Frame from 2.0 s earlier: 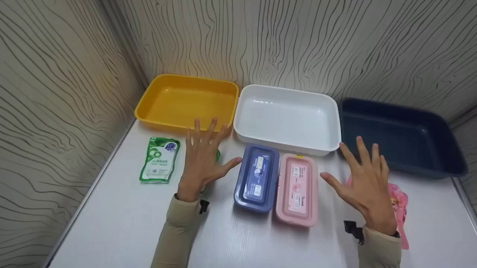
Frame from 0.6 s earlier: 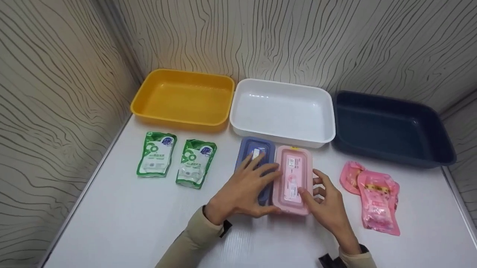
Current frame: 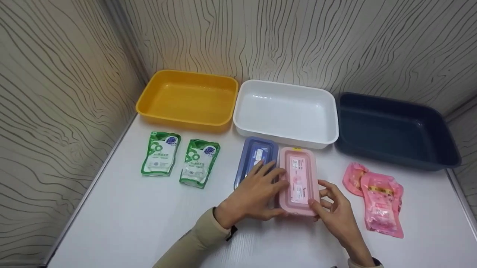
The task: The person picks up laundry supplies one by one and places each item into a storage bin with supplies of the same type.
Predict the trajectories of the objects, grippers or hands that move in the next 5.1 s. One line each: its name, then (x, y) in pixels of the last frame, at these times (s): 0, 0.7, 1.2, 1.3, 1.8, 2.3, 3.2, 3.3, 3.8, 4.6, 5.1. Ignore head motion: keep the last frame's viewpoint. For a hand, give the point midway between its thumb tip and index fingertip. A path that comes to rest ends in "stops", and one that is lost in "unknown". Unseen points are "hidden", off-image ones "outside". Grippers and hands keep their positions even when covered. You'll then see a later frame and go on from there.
pink lidded plastic box: (298, 181) (311, 190) (312, 190) (313, 191) (319, 188) (321, 171) (319, 148) (319, 149) (321, 145) (322, 122) (322, 108)
left hand: (294, 204) (303, 190) (303, 189) (304, 189) (307, 186) (312, 163) (312, 147) (312, 146) (316, 143) (311, 119) (310, 108)
right hand: (317, 196) (336, 199) (340, 208) (342, 209) (348, 206) (348, 191) (347, 172) (345, 167) (338, 145) (340, 124) (341, 114)

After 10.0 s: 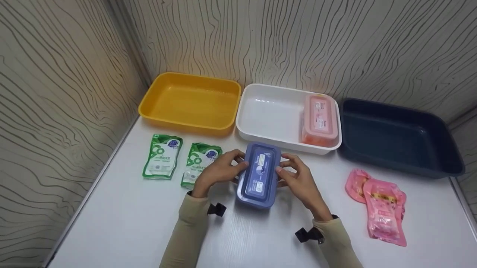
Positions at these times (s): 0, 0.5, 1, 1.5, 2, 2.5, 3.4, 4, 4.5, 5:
blue lidded plastic box: (259, 174) (259, 174) (259, 174) (260, 172) (264, 162) (268, 150) (273, 141) (275, 129) (278, 121) (277, 115)
left hand: (254, 168) (253, 170) (253, 174) (253, 172) (257, 161) (261, 151) (264, 141) (265, 128) (268, 123) (267, 118)
right hand: (284, 168) (281, 175) (277, 181) (278, 180) (282, 171) (288, 159) (297, 147) (298, 136) (299, 132) (298, 127)

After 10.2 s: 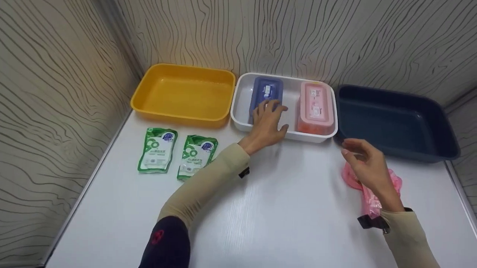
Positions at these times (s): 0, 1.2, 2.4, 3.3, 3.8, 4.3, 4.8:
pink detergent pouch: (379, 193) (379, 193) (380, 197) (390, 192) (397, 177) (398, 165) (400, 157)
left hand: (292, 124) (342, 154) (349, 161) stops
right hand: (347, 152) (386, 186) (394, 213) (405, 206) (409, 193) (411, 182) (412, 174)

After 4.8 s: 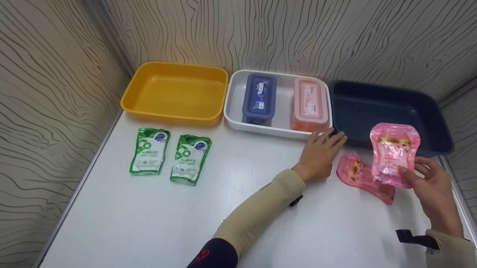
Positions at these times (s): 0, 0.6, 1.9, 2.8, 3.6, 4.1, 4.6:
pink detergent pouch: (394, 154) (391, 142) (386, 122) (374, 112) (365, 112) (359, 114) (351, 115)
right hand: (406, 170) (404, 158) (399, 135) (385, 125) (378, 121) (374, 122) (367, 124)

